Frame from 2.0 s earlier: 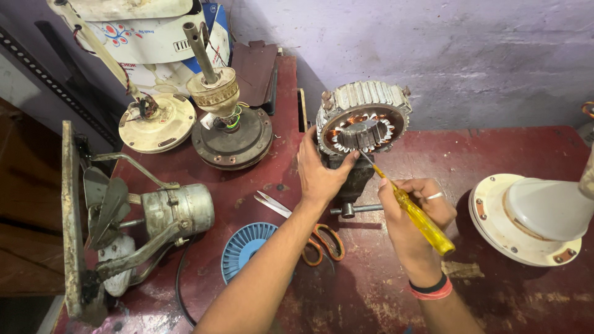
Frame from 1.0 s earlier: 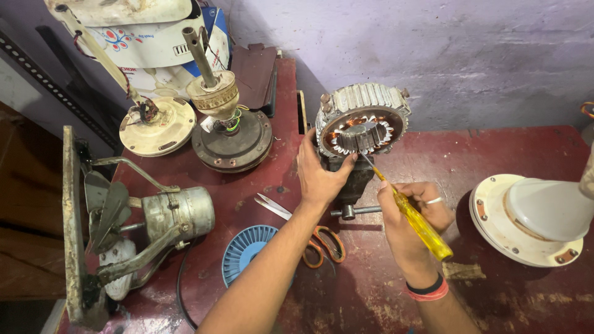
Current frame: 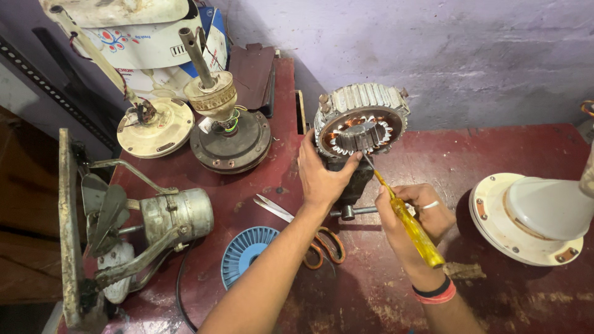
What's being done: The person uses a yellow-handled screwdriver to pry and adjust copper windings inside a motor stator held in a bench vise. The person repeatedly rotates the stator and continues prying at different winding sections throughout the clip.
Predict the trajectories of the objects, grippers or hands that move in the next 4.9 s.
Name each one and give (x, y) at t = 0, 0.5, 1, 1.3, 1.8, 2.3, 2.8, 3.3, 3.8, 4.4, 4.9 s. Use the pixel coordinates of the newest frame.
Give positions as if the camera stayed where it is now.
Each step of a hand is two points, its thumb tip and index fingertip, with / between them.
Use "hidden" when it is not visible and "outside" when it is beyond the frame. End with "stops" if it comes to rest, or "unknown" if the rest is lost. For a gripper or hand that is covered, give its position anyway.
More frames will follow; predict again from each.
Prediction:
yellow-handled screwdriver: (406, 215) (405, 216) (412, 219) (411, 216) (471, 238) (418, 264) (403, 266) stops
left hand: (358, 155)/(312, 130) (359, 154)/(313, 129) (357, 155)/(315, 129) (357, 156)/(320, 131) (358, 155)/(321, 131) (358, 155)/(321, 131) (358, 157)/(325, 130) stops
right hand: (385, 187)/(398, 196) (384, 191)/(397, 196) (390, 192)/(402, 194) (389, 191)/(402, 191) (432, 210)/(437, 213) (405, 262)/(424, 263) (416, 160)/(423, 115) (372, 164)/(365, 132) (376, 161)/(368, 131) (378, 162)/(371, 125) (371, 164)/(366, 130)

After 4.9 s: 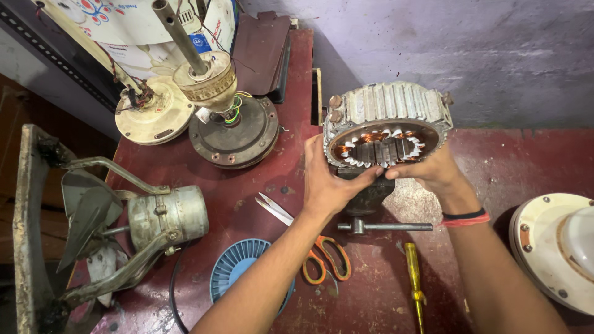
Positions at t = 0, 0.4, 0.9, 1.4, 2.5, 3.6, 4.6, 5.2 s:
left hand: (376, 170)/(341, 133) (377, 171)/(341, 133) (379, 171)/(342, 134) (378, 171)/(334, 133) (341, 90)/(364, 102) (346, 88)/(370, 103) (354, 163)/(350, 104) (389, 169)/(356, 109)
right hand: (391, 174)/(390, 129) (393, 167)/(393, 131) (394, 165)/(401, 124) (396, 156)/(410, 126) (396, 138)/(436, 125) (397, 168)/(425, 133) (396, 170)/(407, 122) (402, 165)/(410, 121)

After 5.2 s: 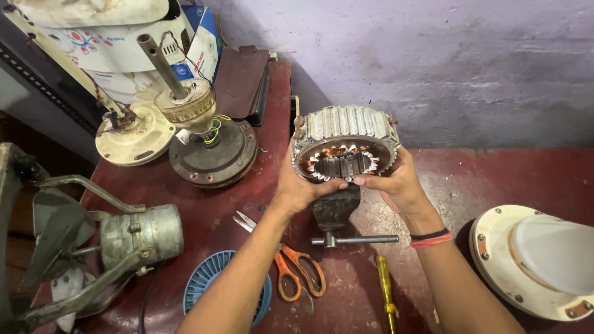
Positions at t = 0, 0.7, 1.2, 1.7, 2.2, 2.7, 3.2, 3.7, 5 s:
left hand: (346, 185)/(317, 132) (342, 188)/(323, 133) (340, 188)/(324, 134) (343, 187)/(322, 133) (343, 185)/(318, 135) (343, 186)/(317, 136) (342, 186)/(316, 137) (301, 173)/(278, 145) (343, 218)/(357, 202)
right hand: (359, 181)/(364, 142) (356, 183)/(359, 143) (352, 185)/(353, 150) (356, 184)/(356, 142) (352, 184)/(353, 141) (354, 181)/(359, 143) (361, 185)/(363, 144) (354, 235)/(366, 211) (368, 248)/(368, 241)

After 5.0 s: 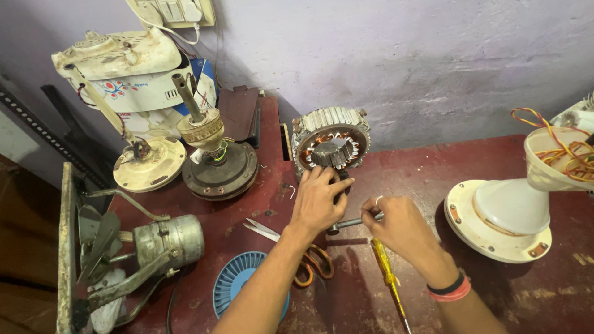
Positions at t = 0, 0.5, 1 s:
left hand: (342, 195)/(350, 180) (319, 184)/(324, 166) (320, 185)/(332, 158)
right hand: (365, 213)/(364, 209) (351, 162)/(353, 156) (341, 151)/(344, 149)

